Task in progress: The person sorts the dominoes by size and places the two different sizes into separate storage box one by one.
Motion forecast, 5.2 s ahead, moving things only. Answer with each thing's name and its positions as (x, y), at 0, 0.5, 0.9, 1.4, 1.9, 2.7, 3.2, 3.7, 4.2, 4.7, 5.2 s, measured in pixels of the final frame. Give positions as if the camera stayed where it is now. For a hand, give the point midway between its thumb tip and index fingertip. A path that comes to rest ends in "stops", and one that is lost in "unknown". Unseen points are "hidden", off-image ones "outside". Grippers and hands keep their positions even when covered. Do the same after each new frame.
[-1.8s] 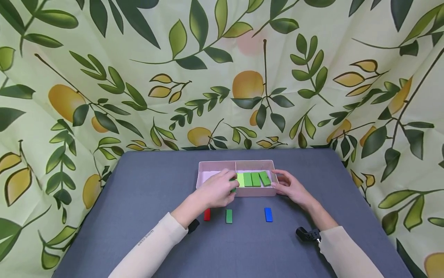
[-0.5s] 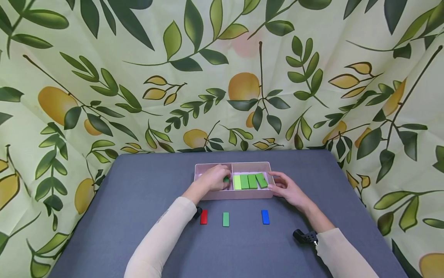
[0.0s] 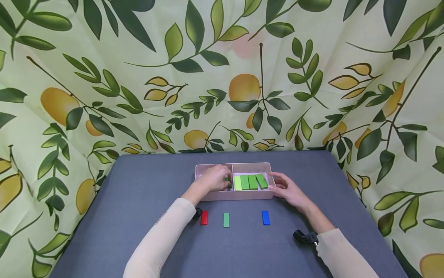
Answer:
small green domino: (226, 220) (226, 220) (226, 220) (226, 220) (227, 219) (225, 222) (224, 211) (223, 196) (222, 183) stops
left hand: (232, 183) (231, 180) (232, 189) (234, 208) (231, 222) (228, 226) (227, 214) (226, 199) (227, 184) stops

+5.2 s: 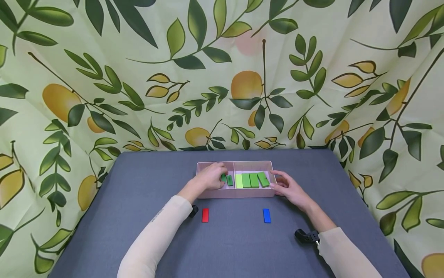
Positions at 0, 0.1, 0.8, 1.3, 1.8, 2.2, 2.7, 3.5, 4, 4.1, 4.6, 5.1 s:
red domino: (205, 215) (205, 215) (205, 215) (205, 215) (205, 215) (205, 215) (205, 215) (206, 217) (211, 210) (212, 207) (216, 192) (216, 181)
left hand: (227, 180) (226, 181) (230, 178) (232, 180) (227, 194) (219, 205) (211, 217) (209, 220) (213, 214) (215, 211) (218, 195) (220, 183)

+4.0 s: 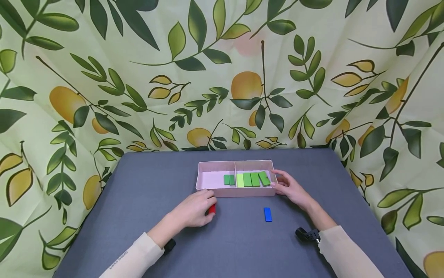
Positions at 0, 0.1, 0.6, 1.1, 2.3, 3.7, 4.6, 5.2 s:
red domino: (212, 208) (213, 206) (217, 191) (217, 180) (221, 178) hidden (222, 179) (222, 179)
left hand: (214, 212) (216, 209) (219, 193) (221, 182) (226, 182) (239, 180) (263, 206) (271, 213)

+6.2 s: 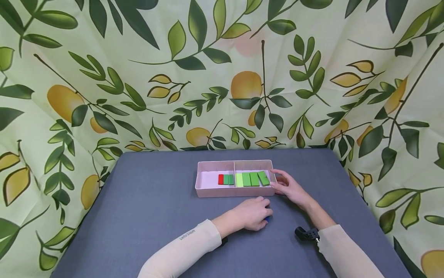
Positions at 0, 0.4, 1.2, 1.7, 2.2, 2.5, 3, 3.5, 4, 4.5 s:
blue domino: (266, 219) (260, 220) (236, 214) (225, 204) (220, 186) (218, 179) stops
left hand: (271, 222) (265, 223) (240, 217) (230, 207) (225, 188) (223, 180) (223, 176) (221, 178) (220, 181) (222, 178)

